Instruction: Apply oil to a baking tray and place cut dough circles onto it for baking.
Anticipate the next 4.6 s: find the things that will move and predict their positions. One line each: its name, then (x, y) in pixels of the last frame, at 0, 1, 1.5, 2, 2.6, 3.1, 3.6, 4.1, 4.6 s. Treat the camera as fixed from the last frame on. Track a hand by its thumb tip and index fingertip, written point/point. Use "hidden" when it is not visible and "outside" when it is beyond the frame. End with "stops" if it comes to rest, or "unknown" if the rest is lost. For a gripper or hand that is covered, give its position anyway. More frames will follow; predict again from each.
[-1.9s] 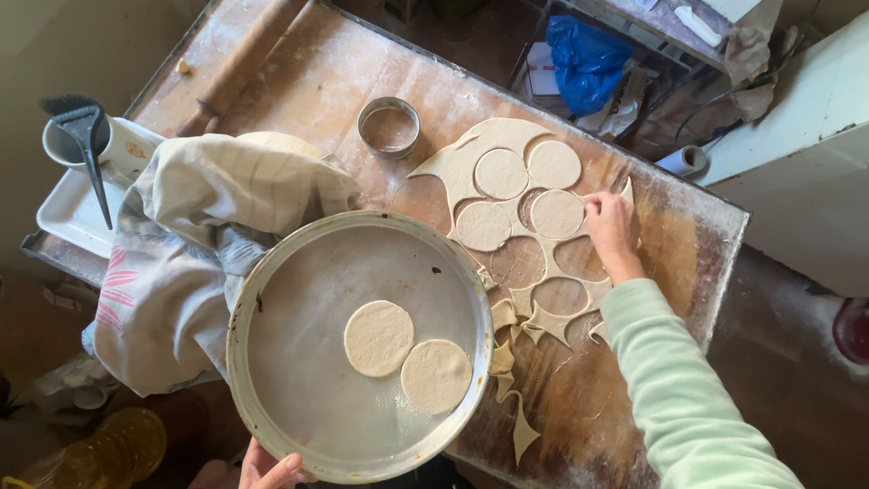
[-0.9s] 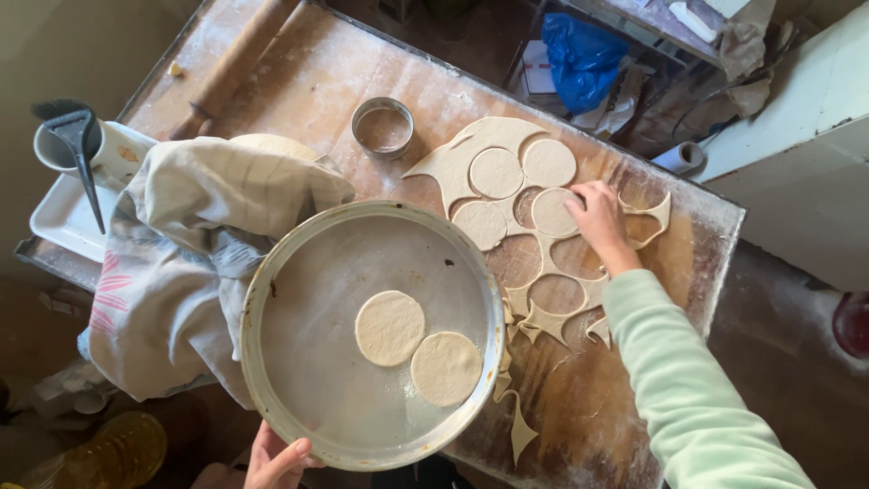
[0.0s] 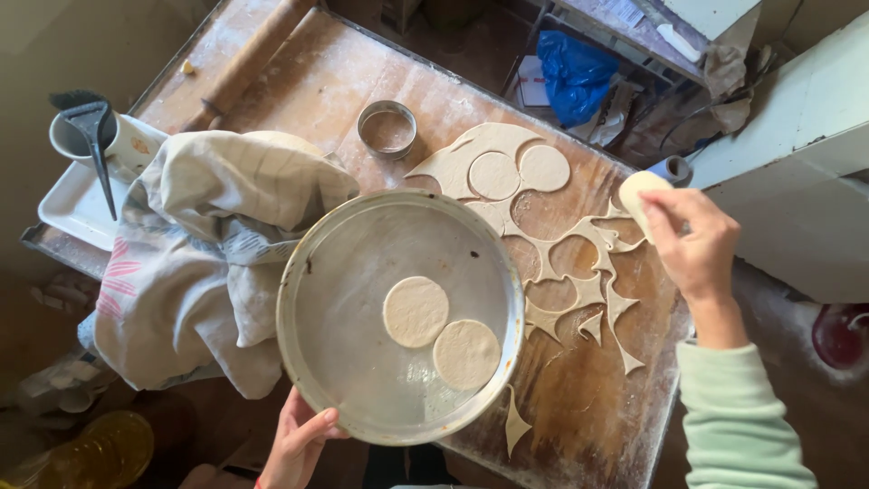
round metal baking tray: (401, 318) (438, 333) (372, 354) (382, 341) (440, 319) (418, 337) (352, 361) (376, 358) (380, 359)
dough circle: (644, 201) (517, 312) (450, 317) (460, 304) (514, 302) (493, 305) (432, 317) (453, 316) (452, 316)
dough circle: (545, 168) (545, 168) (541, 164) (562, 168) (448, 243) (437, 257) (366, 278) (389, 277) (389, 279)
dough circle: (415, 311) (450, 329) (386, 350) (396, 332) (451, 314) (428, 329) (370, 354) (390, 352) (392, 353)
dough circle: (466, 355) (495, 385) (442, 392) (450, 377) (497, 367) (480, 379) (428, 393) (448, 393) (449, 391)
left hand: (332, 413)/(329, 368) (346, 417)/(350, 367) (294, 463)/(288, 408) (303, 440)/(301, 392) (353, 406)/(355, 357) (334, 432)/(334, 380) (282, 478)/(271, 421) (300, 475)/(295, 419) (305, 473)/(298, 422)
right hand: (639, 208)/(637, 197) (559, 216)/(560, 201) (556, 152)/(563, 150) (569, 162)/(574, 147) (469, 235)/(466, 225) (527, 191)/(524, 184) (531, 195)/(539, 195) (516, 159)/(512, 160) (491, 156)/(493, 151)

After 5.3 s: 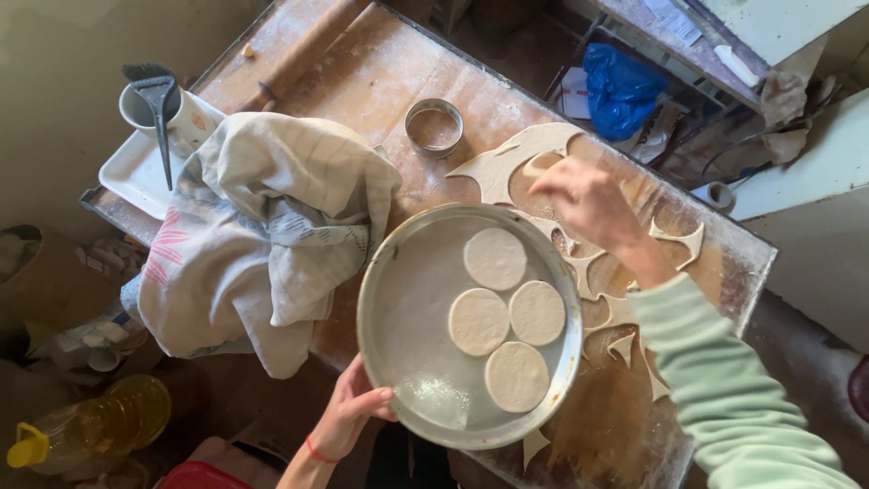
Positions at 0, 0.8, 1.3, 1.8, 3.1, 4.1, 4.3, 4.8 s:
round metal baking tray: (470, 326) (474, 369) (395, 373) (397, 366) (410, 364) stops
dough circle: (536, 312) (546, 358) (469, 343) (471, 336) (485, 338) stops
dough circle: (494, 258) (504, 295) (418, 296) (420, 289) (435, 286) stops
dough circle: (543, 174) (423, 304) (339, 320) (341, 311) (357, 308) stops
dough circle: (520, 238) (520, 238) (520, 238) (544, 238) (559, 251) (559, 259) (561, 262) (565, 267)
dough circle: (478, 321) (480, 362) (408, 366) (410, 358) (423, 356) stops
dough circle: (516, 376) (519, 429) (456, 416) (459, 407) (469, 408) stops
small ragged dough scrap: (568, 247) (568, 247) (559, 256) (567, 265) (580, 282) (581, 286) (584, 290) (586, 296)
left hand: (390, 392)/(392, 345) (377, 438)/(384, 386) (312, 463)/(311, 414) (316, 454)/(315, 406) (326, 449)/(325, 397) (327, 442)/(328, 393) stops
right hand: (541, 197)/(530, 190) (525, 218)/(517, 209) (549, 223)/(548, 218) (571, 247)/(577, 241) (582, 286)/(568, 248) (590, 276)/(577, 260) (600, 287)/(579, 252) (595, 287)/(591, 280)

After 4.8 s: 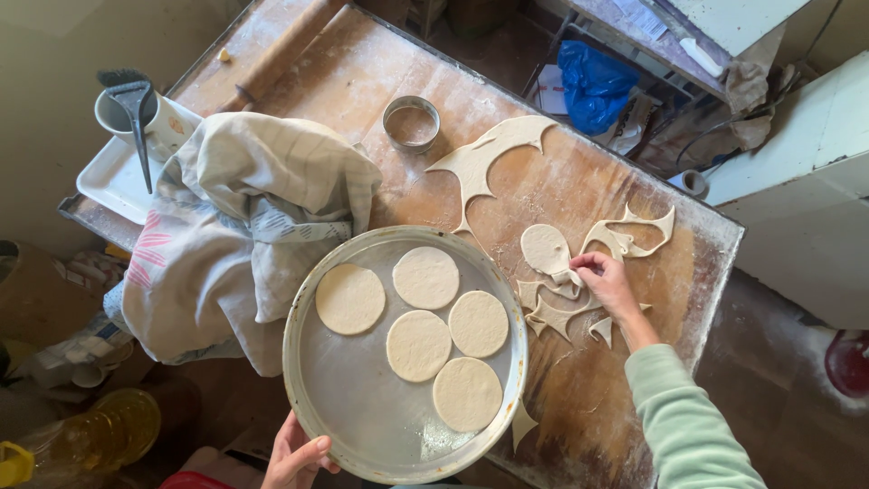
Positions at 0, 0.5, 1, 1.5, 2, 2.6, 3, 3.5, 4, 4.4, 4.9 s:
round metal baking tray: (405, 356) (406, 354) (411, 354) (411, 353) (411, 354) (427, 339) (461, 336) (488, 436) outside outside outside
dough circle: (478, 325) (479, 324) (484, 325) (484, 323) (484, 325) (495, 316) (526, 316) (572, 368) (524, 442) (286, 410) outside
dough circle: (425, 277) (427, 277) (432, 277) (433, 275) (434, 276) (448, 266) (484, 264) (527, 315) (340, 364) (175, 407) outside
dough circle: (350, 299) (352, 298) (356, 296) (356, 293) (357, 294) (375, 280) (416, 268) (447, 301) (372, 367) outside outside
dough circle: (545, 249) (556, 253) (559, 252) (560, 257) (563, 262) (556, 255) (541, 252) (399, 476) outside outside outside
dough circle: (418, 345) (419, 345) (423, 345) (422, 342) (423, 344) (438, 330) (472, 323) (505, 405) (452, 437) (232, 479) outside
dough circle: (466, 394) (467, 393) (470, 396) (469, 394) (471, 395) (480, 381) (513, 377) (547, 458) outside outside outside
small ragged dough scrap: (569, 277) (587, 286) (580, 283) (586, 294) (584, 302) (584, 302) (584, 302) (584, 302) (584, 302) (584, 302) hidden
left hand: (327, 440)/(326, 393) (327, 438)/(325, 390) (330, 437)/(329, 388) (328, 434)/(327, 386) (327, 435)/(326, 387) (347, 412)/(348, 370) (393, 390)/(395, 343) (408, 454)/(416, 384) outside/(352, 453) outside outside
right hand: (578, 269)/(573, 263) (607, 277)/(597, 274) (567, 276)/(588, 271) (585, 297)/(585, 280) (579, 279)/(590, 269) (567, 241)/(576, 238) (559, 257)/(550, 246) (425, 391)/(409, 397) (418, 403)/(389, 389) (382, 366)/(367, 341) (32, 473)/(26, 458)

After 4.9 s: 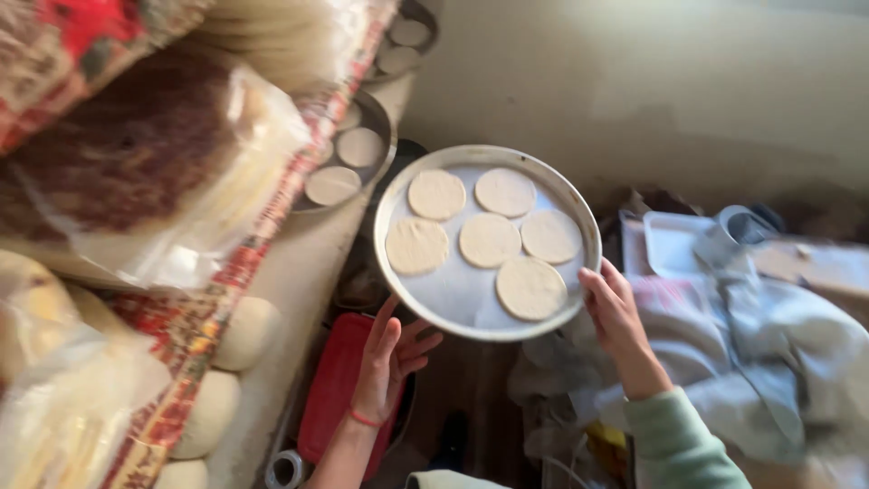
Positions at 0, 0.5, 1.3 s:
round metal baking tray: (487, 243) (415, 85) (370, 66)
left hand: (393, 321)/(400, 295) (383, 360)/(391, 340) (661, 374)/(664, 357)
right hand: (582, 271)/(576, 261) (446, 115)/(448, 110) (659, 148)/(651, 144)

